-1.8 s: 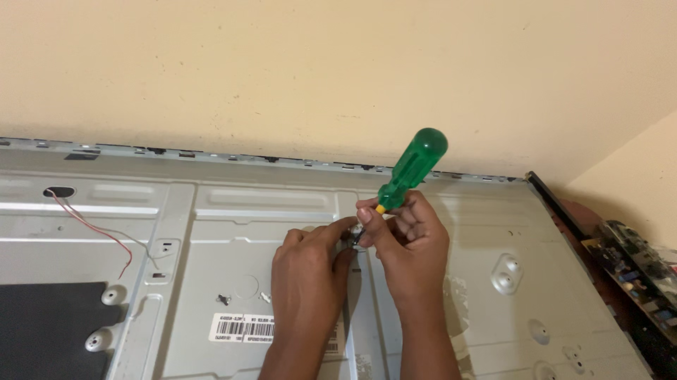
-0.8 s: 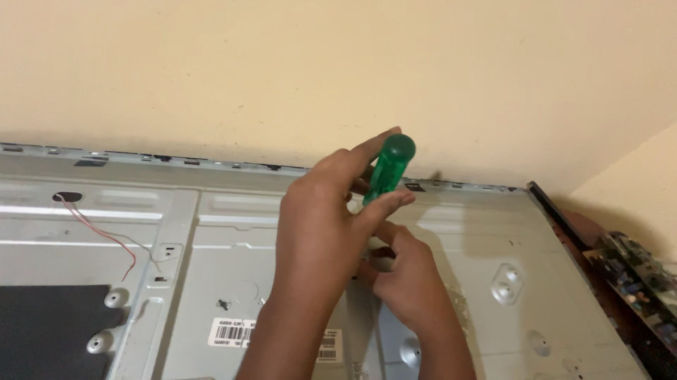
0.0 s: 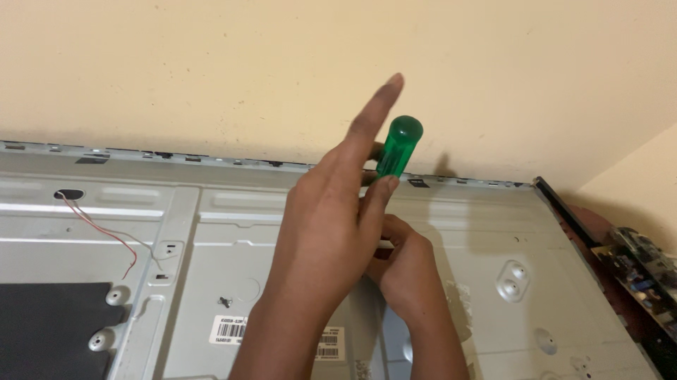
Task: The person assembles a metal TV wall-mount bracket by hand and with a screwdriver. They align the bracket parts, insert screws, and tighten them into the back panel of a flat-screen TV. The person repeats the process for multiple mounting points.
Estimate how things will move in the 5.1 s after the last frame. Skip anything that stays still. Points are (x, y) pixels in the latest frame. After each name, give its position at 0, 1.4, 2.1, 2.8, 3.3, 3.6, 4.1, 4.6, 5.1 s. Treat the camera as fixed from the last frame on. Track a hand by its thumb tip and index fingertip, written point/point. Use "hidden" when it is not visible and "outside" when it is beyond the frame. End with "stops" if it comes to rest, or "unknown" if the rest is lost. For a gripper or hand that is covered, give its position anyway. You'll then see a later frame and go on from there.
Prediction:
green-handled screwdriver: (394, 158) (405, 157) (402, 161) (403, 162) (405, 168) (407, 168) (399, 170) stops
left hand: (386, 185)/(388, 92) (403, 157)/(421, 117) (420, 161)/(427, 116) (400, 181)/(399, 120) (356, 267)/(358, 228) (354, 253)/(359, 226) (353, 266)/(357, 230) (347, 258)/(358, 226) (347, 252)/(357, 227)
right hand: (354, 251)/(358, 225) (356, 242)/(364, 228) (352, 249)/(365, 221) (376, 222)/(373, 201) (372, 212)/(373, 194) (374, 208)/(376, 192) (368, 211)/(373, 193) (366, 210)/(376, 194) (368, 206)/(373, 187)

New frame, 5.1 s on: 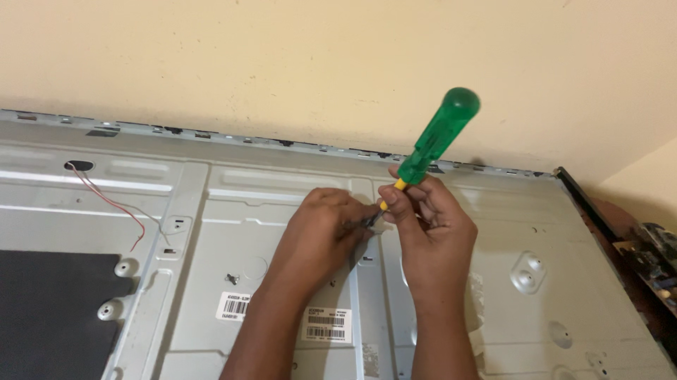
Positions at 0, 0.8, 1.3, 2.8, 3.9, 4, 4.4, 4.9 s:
green-handled screwdriver: (425, 152) (415, 148) (409, 156) (426, 160) (409, 155) (415, 155) (417, 157) (418, 161)
left hand: (364, 237)/(376, 212) (361, 244)/(372, 215) (365, 245)/(366, 219) (380, 241)/(378, 218) (376, 255)/(373, 209) stops
right hand: (390, 190)/(395, 171) (385, 191)/(387, 170) (374, 203)/(382, 193) (373, 200)/(396, 195) (376, 196)/(391, 177) (374, 197)/(382, 180) (385, 197)/(383, 184) (389, 199)/(379, 182)

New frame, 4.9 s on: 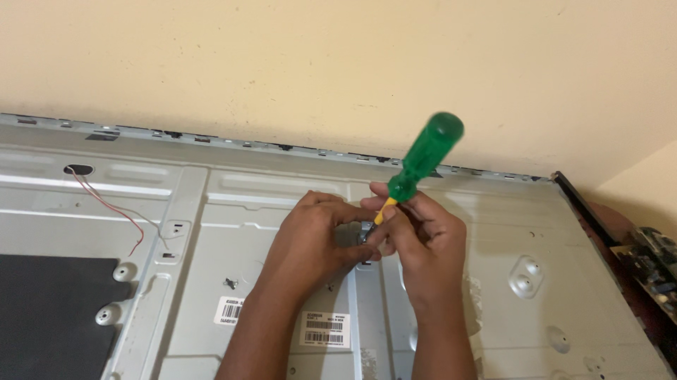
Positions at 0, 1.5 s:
right hand: (387, 206)/(377, 188) (376, 203)/(403, 229)

